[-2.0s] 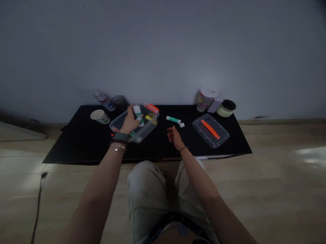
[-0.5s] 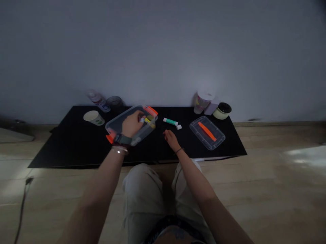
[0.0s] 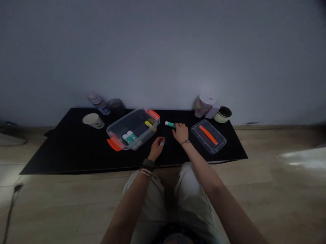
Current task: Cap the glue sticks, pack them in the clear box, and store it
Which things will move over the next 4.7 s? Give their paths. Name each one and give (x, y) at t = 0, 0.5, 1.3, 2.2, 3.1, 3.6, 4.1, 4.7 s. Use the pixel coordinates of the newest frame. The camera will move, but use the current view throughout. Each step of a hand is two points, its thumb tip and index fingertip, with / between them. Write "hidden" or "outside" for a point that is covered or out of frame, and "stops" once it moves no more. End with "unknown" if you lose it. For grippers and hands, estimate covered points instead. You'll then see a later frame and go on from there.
green and white glue stick: (171, 125) (170, 121) (164, 139) (166, 143) (167, 147) stops
white glue stick cap: hidden hidden (189, 133) (170, 138) (171, 143) (171, 142) hidden hidden
left hand: (165, 140)/(164, 140) (164, 137)/(164, 138) (167, 138)/(165, 136) (167, 141)/(168, 147) (171, 147)/(171, 147) stops
right hand: (173, 130)/(174, 127) (172, 124)/(173, 122) (188, 134)/(190, 131) (172, 133)/(172, 136) (171, 138)/(170, 144) stops

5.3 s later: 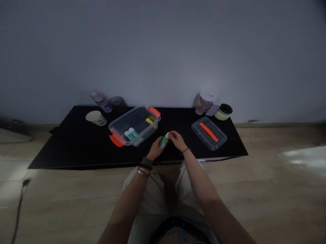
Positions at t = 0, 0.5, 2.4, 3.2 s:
clear plastic box with orange latches: (135, 126) (135, 126) (136, 125) (166, 126)
green and white glue stick: (164, 141) (147, 119) (170, 133) (170, 133)
white glue stick cap: (167, 136) (148, 111) (138, 127) (138, 127)
left hand: (168, 141)/(166, 141) (150, 120)/(147, 117) (150, 134)/(149, 127) (163, 142)/(171, 136)
right hand: (168, 134)/(168, 134) (176, 126)/(171, 130) (171, 127)/(167, 133) (194, 128)/(185, 126)

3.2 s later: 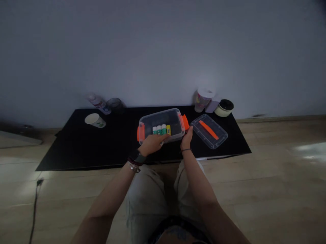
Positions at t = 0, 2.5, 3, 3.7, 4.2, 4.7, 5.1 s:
clear plastic box with orange latches: (162, 126) hidden (166, 131) stops
clear lid with orange handle: (209, 131) (168, 121) (166, 126) (167, 126) stops
right hand: (192, 127)/(183, 125) (174, 124)/(175, 120) (168, 129)/(168, 125) (164, 129)/(164, 117) (164, 129)/(165, 117) (183, 117)/(187, 115) (183, 118)/(188, 116)

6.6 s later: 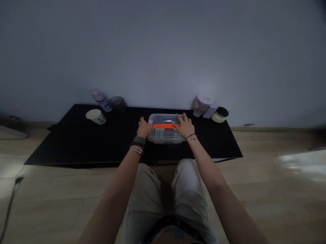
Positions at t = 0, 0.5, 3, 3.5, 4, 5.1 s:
clear plastic box with orange latches: (166, 131) (168, 131) (168, 130) (168, 130) (168, 130) (175, 138)
clear lid with orange handle: (166, 126) (168, 126) (168, 123) (168, 123) (168, 123) (175, 134)
white drawer: hidden hidden (194, 165) (200, 166) (198, 179) (197, 195)
left hand: (151, 118)/(144, 117) (155, 124)/(149, 117) (160, 172)/(164, 167) (165, 170)/(169, 164) (165, 182)/(170, 178) (166, 203)/(170, 198)

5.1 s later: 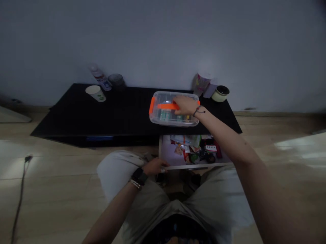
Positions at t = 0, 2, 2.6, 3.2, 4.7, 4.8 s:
clear plastic box with orange latches: (174, 111) hidden (178, 146) hidden hidden hidden
clear lid with orange handle: (174, 107) hidden (178, 145) hidden hidden hidden
white drawer: (196, 165) (199, 166) (199, 157) (199, 143) stops
left hand: (166, 172)/(170, 169) (168, 171)/(171, 165) (167, 160)/(170, 143) (166, 144)/(170, 132) (166, 144)/(171, 135) (168, 148)/(174, 139)

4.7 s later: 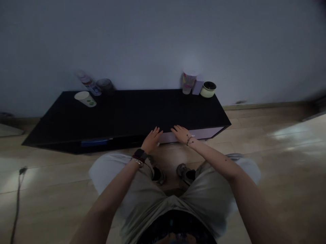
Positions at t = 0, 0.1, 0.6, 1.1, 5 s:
left hand: (158, 142)/(163, 133) (160, 146)/(165, 137) (121, 88)/(121, 77) (144, 109)/(142, 99) (159, 202)/(168, 190)
right hand: (176, 136)/(170, 131) (175, 141)/(170, 137) (183, 90)/(181, 71) (180, 108)/(182, 96) (178, 119)/(176, 112)

